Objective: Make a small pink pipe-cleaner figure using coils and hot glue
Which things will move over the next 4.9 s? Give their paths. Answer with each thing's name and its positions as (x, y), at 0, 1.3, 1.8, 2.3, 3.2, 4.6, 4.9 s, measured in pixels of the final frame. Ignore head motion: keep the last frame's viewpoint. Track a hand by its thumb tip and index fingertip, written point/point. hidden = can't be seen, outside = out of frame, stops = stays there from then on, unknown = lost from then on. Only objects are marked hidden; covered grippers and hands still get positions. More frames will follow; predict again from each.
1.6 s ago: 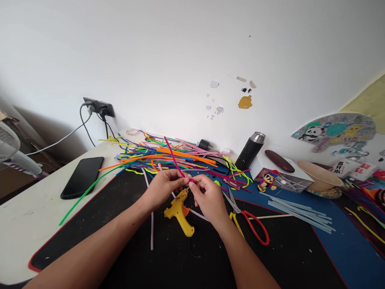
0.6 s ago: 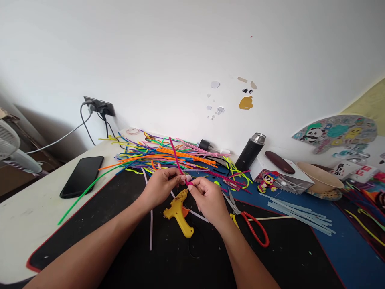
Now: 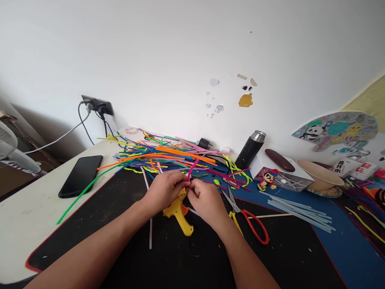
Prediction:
magenta pipe cleaner: (191, 170) (187, 166) (178, 158) (172, 166) (177, 166) (181, 166) (182, 169)
right hand: (190, 188)/(191, 195) (191, 186)/(191, 190) (189, 181)/(191, 186) (192, 178)/(193, 183) (191, 181)/(193, 189) stops

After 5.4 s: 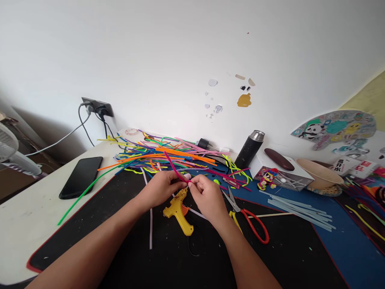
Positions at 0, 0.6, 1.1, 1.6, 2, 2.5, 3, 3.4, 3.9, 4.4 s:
magenta pipe cleaner: (176, 170) (173, 167) (169, 168) (169, 168) (169, 168) (173, 166) (175, 165) (177, 164) (177, 163) (191, 164)
left hand: (187, 184)/(190, 184) (190, 184)/(186, 187) (193, 182)/(188, 184) (192, 181)/(188, 183) (193, 183)/(189, 185) (192, 178)/(187, 182) (187, 176)/(186, 181) stops

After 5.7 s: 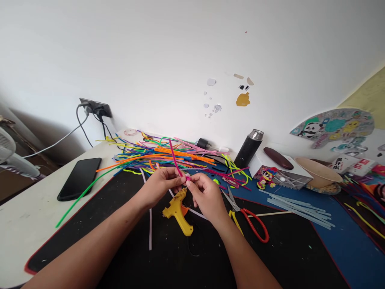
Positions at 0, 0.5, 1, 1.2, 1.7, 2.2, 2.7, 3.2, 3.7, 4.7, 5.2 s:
magenta pipe cleaner: (176, 164) (171, 168) (175, 167) (179, 170) (191, 171) (180, 166) (186, 166) (185, 167) (177, 166) (185, 169) (179, 169)
right hand: (188, 181)/(189, 185) (190, 179)/(191, 185) (190, 181)/(191, 187) (190, 183)/(191, 189) (189, 187)/(190, 193) (189, 183)/(190, 189) (188, 184)/(190, 191) (187, 185)/(188, 190) (189, 180)/(190, 185) (190, 185)/(191, 191) (191, 180)/(192, 186)

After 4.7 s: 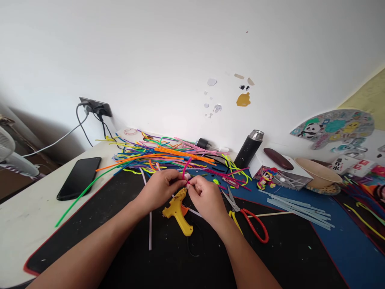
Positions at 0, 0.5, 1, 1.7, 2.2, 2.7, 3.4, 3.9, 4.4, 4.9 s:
magenta pipe cleaner: (185, 169) (179, 169) (179, 170) (177, 168) (176, 167) (176, 167) (178, 167) stops

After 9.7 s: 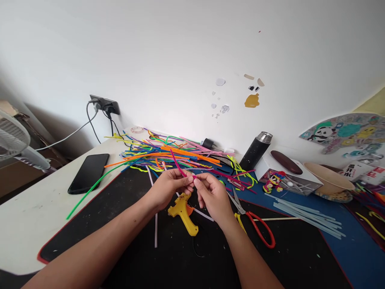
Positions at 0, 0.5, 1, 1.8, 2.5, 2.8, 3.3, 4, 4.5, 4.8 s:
magenta pipe cleaner: (180, 169) (183, 169) (189, 172) (183, 172) (185, 173) (183, 172) (183, 172) (184, 174) (183, 173) (181, 172)
left hand: (197, 182)/(193, 181) (197, 178)/(194, 185) (191, 184)/(188, 190) (198, 177)/(196, 185) (194, 183)/(191, 187) (199, 180)/(195, 182) (200, 177)/(195, 180) (199, 180)/(193, 185) (197, 179)/(190, 187) (197, 178)/(189, 187)
right hand: (195, 178)/(195, 182) (195, 180)/(198, 188) (194, 187)/(194, 192) (198, 179)/(199, 187) (195, 184)/(194, 191) (195, 180)/(196, 186) (195, 180)/(195, 184) (196, 180)/(197, 188) stops

